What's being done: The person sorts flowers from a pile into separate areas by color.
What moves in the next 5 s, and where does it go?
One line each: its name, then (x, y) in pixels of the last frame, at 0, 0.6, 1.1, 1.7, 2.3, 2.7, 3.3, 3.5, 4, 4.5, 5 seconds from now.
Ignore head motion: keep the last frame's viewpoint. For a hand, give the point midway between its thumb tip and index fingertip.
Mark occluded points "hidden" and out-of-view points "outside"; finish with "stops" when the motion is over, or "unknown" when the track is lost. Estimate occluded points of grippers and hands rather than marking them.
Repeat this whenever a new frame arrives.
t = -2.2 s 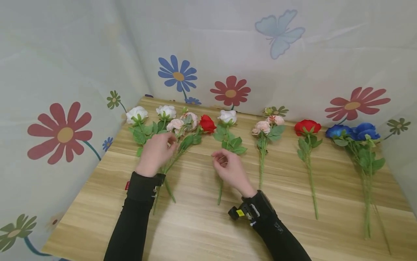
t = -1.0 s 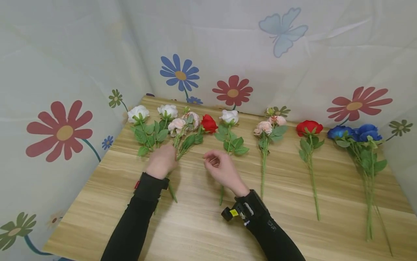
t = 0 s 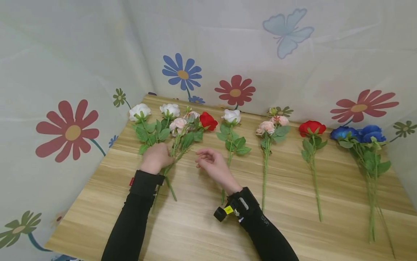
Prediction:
pink flower spray: (179, 144) (180, 138) (185, 131) (204, 122) (221, 122) (228, 127) (247, 131) (256, 133) (268, 140) (268, 149) (265, 148)
left hand: (175, 160) (176, 152) (187, 144) (208, 140) (227, 140) (234, 144) (234, 141) (234, 142) (236, 145) stops
right hand: (201, 157) (203, 157) (208, 156) (217, 157) (227, 164) (230, 170) (246, 170) (254, 171) (265, 175) (269, 184) (262, 180)

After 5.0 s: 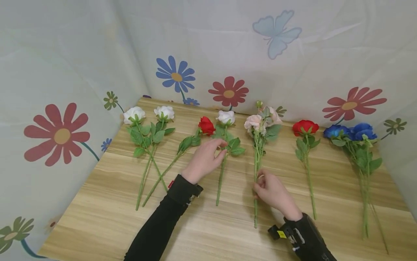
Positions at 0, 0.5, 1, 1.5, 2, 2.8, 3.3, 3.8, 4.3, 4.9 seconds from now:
left hand: (230, 148) (229, 148) (229, 149) (228, 149) (228, 149) (221, 145) (212, 147) (187, 154) (168, 168) (170, 175)
right hand: (256, 179) (259, 180) (263, 174) (264, 174) (269, 176) (263, 164) (246, 156) (224, 155) (207, 157) (199, 163)

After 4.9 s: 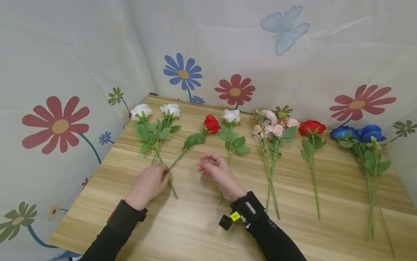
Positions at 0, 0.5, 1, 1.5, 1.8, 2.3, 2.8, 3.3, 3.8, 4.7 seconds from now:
white rose: (154, 147) (154, 147) (152, 149) (148, 148) (150, 147) (156, 137) (158, 136) (161, 143) (160, 145) (162, 146)
red rose: (184, 152) (184, 152) (184, 153) (170, 148) (176, 145) stops
left hand: (175, 172) (172, 170) (171, 175) (164, 174) (165, 168) (167, 160) (167, 159) (170, 163) (171, 165) (158, 175)
right hand: (204, 160) (207, 161) (206, 161) (206, 162) (207, 162) (209, 162) (207, 161) (184, 153) (173, 148) (174, 152)

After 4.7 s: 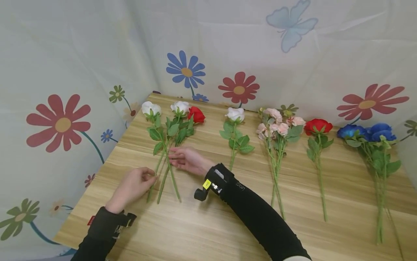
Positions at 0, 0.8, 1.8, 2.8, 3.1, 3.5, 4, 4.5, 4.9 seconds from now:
white rose: (166, 146) (175, 147) (190, 133) (242, 136) (242, 149) (234, 156) (230, 156) (233, 156) (233, 156)
left hand: (161, 175) (175, 172) (179, 155) (206, 144) (207, 146) (208, 148) (208, 150) (207, 151) (203, 152)
right hand: (176, 151) (179, 151) (192, 142) (242, 147) (242, 156) (236, 161) (232, 161) (236, 155) (235, 153)

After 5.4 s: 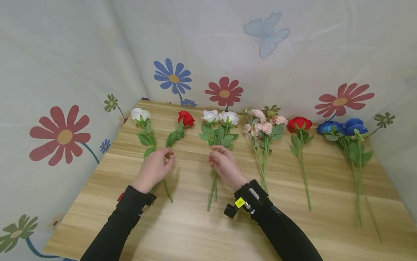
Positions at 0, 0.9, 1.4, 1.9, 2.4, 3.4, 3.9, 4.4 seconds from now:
white rose: (154, 147) (154, 147) (154, 149) (154, 147) (154, 146) (184, 129) (206, 138) (218, 148)
left hand: (178, 154) (167, 172) (162, 168) (163, 162) (164, 163) (190, 156) (210, 164) (220, 176)
right hand: (213, 150) (201, 153) (201, 153) (205, 154) (212, 153) (236, 155) (242, 157) (242, 158)

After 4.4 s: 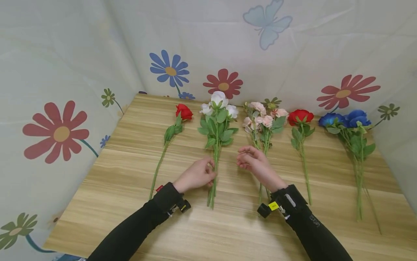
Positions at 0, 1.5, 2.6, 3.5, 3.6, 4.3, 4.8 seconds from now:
left hand: (219, 171) (218, 171) (215, 169) (200, 163) (195, 162) (164, 161) (159, 173)
right hand: (242, 153) (241, 154) (239, 155) (230, 153) (226, 152) (203, 145) (193, 153)

